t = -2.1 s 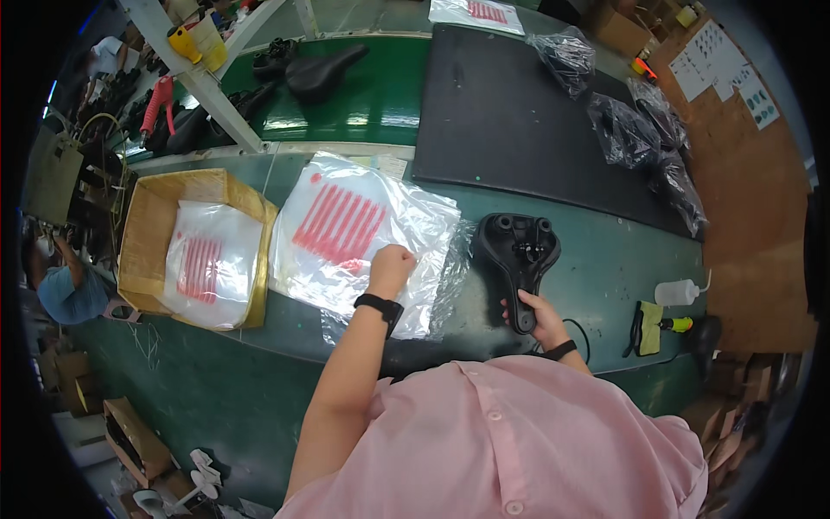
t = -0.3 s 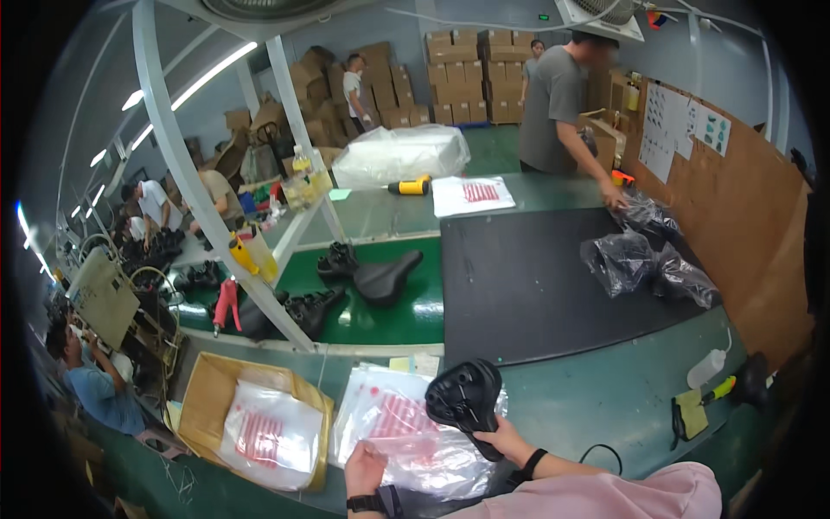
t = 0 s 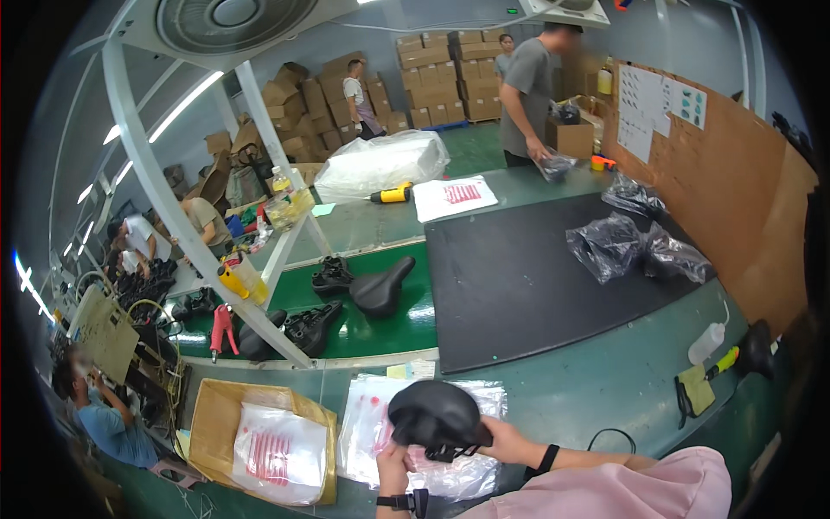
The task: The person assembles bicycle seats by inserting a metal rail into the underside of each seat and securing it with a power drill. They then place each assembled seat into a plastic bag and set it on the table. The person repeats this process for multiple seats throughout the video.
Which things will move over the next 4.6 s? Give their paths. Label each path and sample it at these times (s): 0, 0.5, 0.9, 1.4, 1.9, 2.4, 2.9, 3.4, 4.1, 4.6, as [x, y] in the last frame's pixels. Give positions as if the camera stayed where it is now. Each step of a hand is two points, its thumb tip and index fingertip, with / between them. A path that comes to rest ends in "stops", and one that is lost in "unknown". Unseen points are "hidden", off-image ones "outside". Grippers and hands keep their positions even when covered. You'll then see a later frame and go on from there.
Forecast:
black bicycle seat: [436, 418] [434, 447] [479, 389] [611, 230] stops
black bicycle seat: [380, 288] [380, 288] [380, 288] [380, 288] [395, 291] [430, 325] [572, 411] [463, 409] [448, 450] [483, 393]
clear plastic bag with red print: [434, 448] [427, 443] [487, 390] [611, 229] stops
clear plastic bag with red print: hidden hidden [419, 431] [419, 431] [421, 421] [427, 429] [424, 430] [418, 433] [426, 428] [497, 402]
left hand: [404, 447]/[409, 449] [413, 435]/[417, 433] [541, 468]/[549, 449] [434, 475]/[438, 473] [432, 482]/[436, 482] [405, 456]/[407, 454] [478, 438]/[473, 437] [458, 434]/[461, 436] [399, 444]/[408, 442] [545, 490]/[556, 483]
right hand: [473, 450]/[472, 423] [478, 451]/[468, 434] [489, 417]/[490, 408] [497, 257]/[502, 252] [444, 282]/[422, 265] [472, 332]/[465, 313] [582, 436]/[570, 437] [486, 440]/[478, 431] [498, 455]/[477, 430] [491, 431]/[493, 420]

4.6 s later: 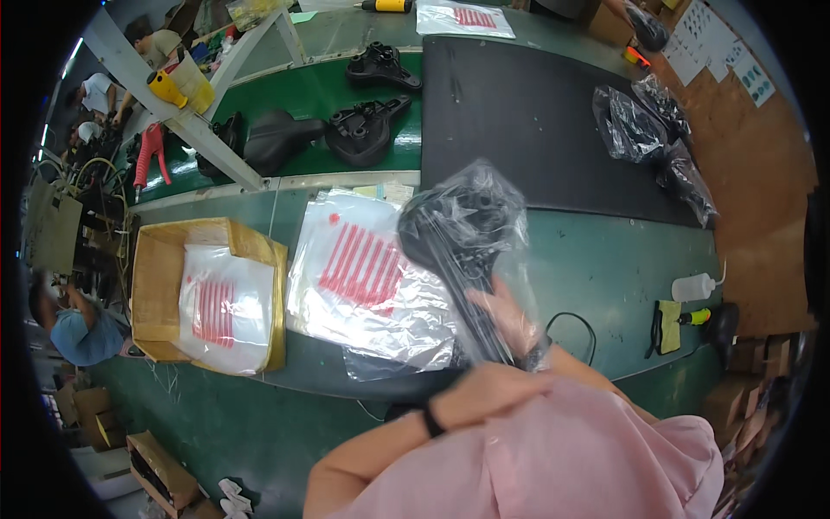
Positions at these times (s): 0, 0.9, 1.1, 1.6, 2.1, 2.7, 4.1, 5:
black bicycle seat: [460, 240] [605, 84] stops
black bicycle seat: [364, 130] [383, 137] [372, 140] [546, 210] [549, 288] [463, 256] [424, 270] [401, 257]
clear plastic bag with red print: [469, 253] [605, 84] stops
clear plastic bag with red print: [367, 275] [373, 267] [376, 269] [382, 268] [383, 271] [375, 276] [390, 289] [415, 274]
left hand: [531, 393]/[542, 386] [378, 317]/[375, 291] [374, 313]/[371, 287] [459, 302]/[447, 274] [439, 291]/[423, 288] [420, 296]/[422, 296] [382, 281]/[384, 266] [504, 383]/[517, 382]
right hand: [471, 295]/[470, 278] [418, 119]/[397, 102] [425, 163]/[420, 149] [559, 280]/[541, 284] [539, 327]/[549, 305] [473, 312]/[465, 293] [461, 313]/[462, 279] [427, 304]/[433, 282]

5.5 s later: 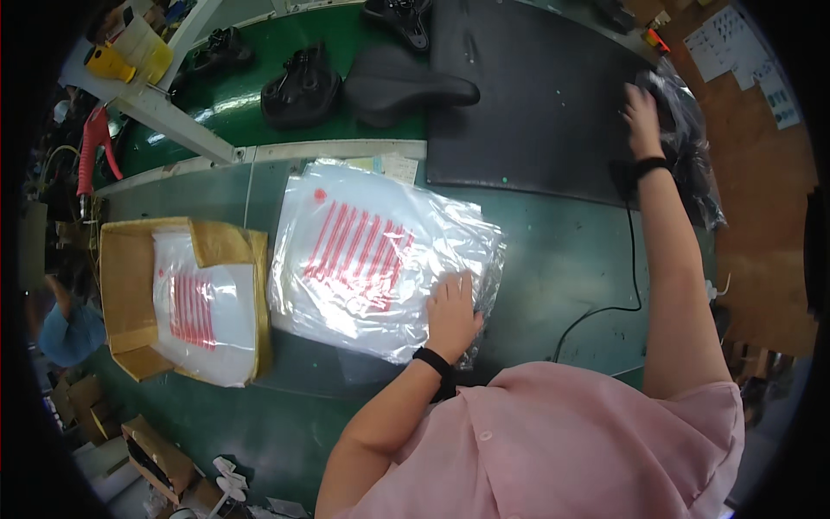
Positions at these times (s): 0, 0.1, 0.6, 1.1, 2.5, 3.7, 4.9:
black bicycle seat: [669, 110] [652, 89] hidden hidden hidden hidden hidden
black bicycle seat: [402, 87] [402, 87] [445, 95] [565, 274] [426, 249] [653, 71] [653, 71]
black bicycle seat: [301, 88] [301, 88] [301, 88] [301, 88] [301, 88] [403, 116] [552, 262]
clear plastic bag with red print: [670, 110] [652, 89] hidden hidden hidden hidden hidden
clear plastic bag with red print: [376, 262] [374, 262] [371, 264] [370, 266] [444, 280] [653, 71] [653, 71]
clear plastic bag with red print: hidden hidden hidden hidden [356, 287] [365, 247] [395, 288]
left hand: [474, 310]/[466, 273] [469, 313]/[464, 280] [420, 302]/[416, 313] [434, 301]/[428, 305] [508, 402]/[522, 385] [425, 327]/[422, 310] [416, 298]/[414, 298]
right hand: [631, 90]/[633, 86] [530, 78]/[539, 44] [476, 130]/[463, 120] [562, 318]/[543, 291] [464, 317]/[450, 295] [452, 128]/[448, 129] [521, 280]/[508, 267]

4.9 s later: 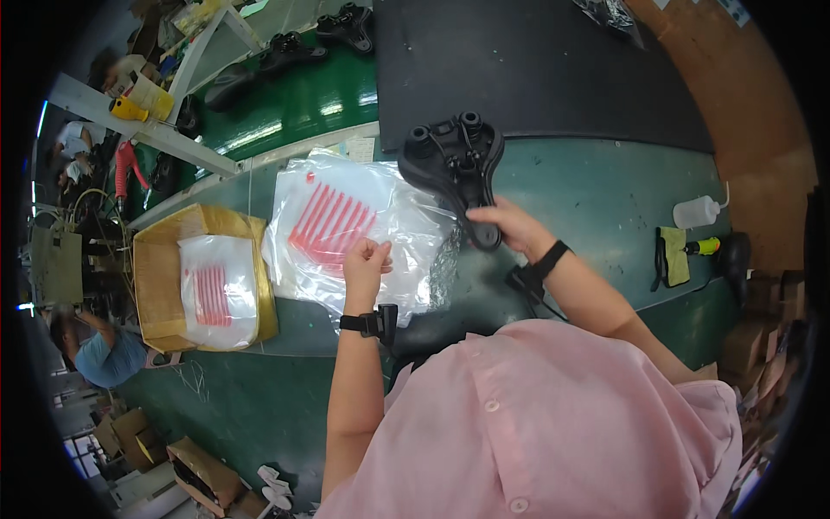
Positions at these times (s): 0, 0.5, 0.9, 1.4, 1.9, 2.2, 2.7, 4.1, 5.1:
black bicycle seat: [454, 166] [407, 184] [379, 206] [397, 195] [589, 37] outside outside hidden hidden
black bicycle seat: [348, 29] [348, 29] [348, 29] [348, 29] [348, 29] [348, 29] [349, 24] [417, 230] [390, 238]
clear plastic bag with red print: [357, 234] [367, 248] [363, 256] [395, 178] [589, 37] outside outside hidden hidden
clear plastic bag with red print: hidden hidden hidden [337, 223] [337, 223] [339, 213] [347, 217] [379, 261] [392, 252]
left hand: [389, 249]/[388, 251] [336, 251]/[340, 250] [340, 240]/[349, 234] [425, 291]/[439, 278] [428, 303]/[425, 259] [413, 313]/[412, 289] [410, 308]/[410, 305] [430, 265]/[432, 263] [412, 297]/[419, 280]
right hand: [470, 211]/[464, 206] [425, 234]/[428, 213] [453, 247]/[440, 208] [437, 251]/[429, 238] [577, 54]/[569, 52] [379, 41]/[393, 31] [382, 45]/[386, 37] [456, 277]/[445, 251] [440, 280]/[437, 258]

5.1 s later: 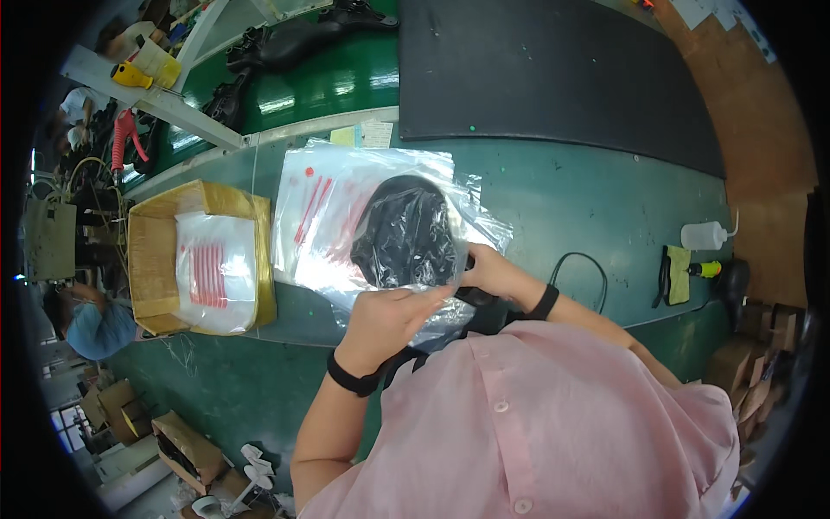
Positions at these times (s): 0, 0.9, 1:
black bicycle seat: [407, 236] [591, 7] [591, 7]
clear plastic bag with red print: [402, 247] [591, 7] [591, 7]
clear plastic bag with red print: [348, 214] [385, 234] [385, 236]
left hand: [426, 299]/[433, 282] [441, 309]/[450, 292] [439, 312]/[448, 296]
right hand: [450, 280]/[449, 256] [390, 29]/[400, 12] [380, 33]/[391, 15]

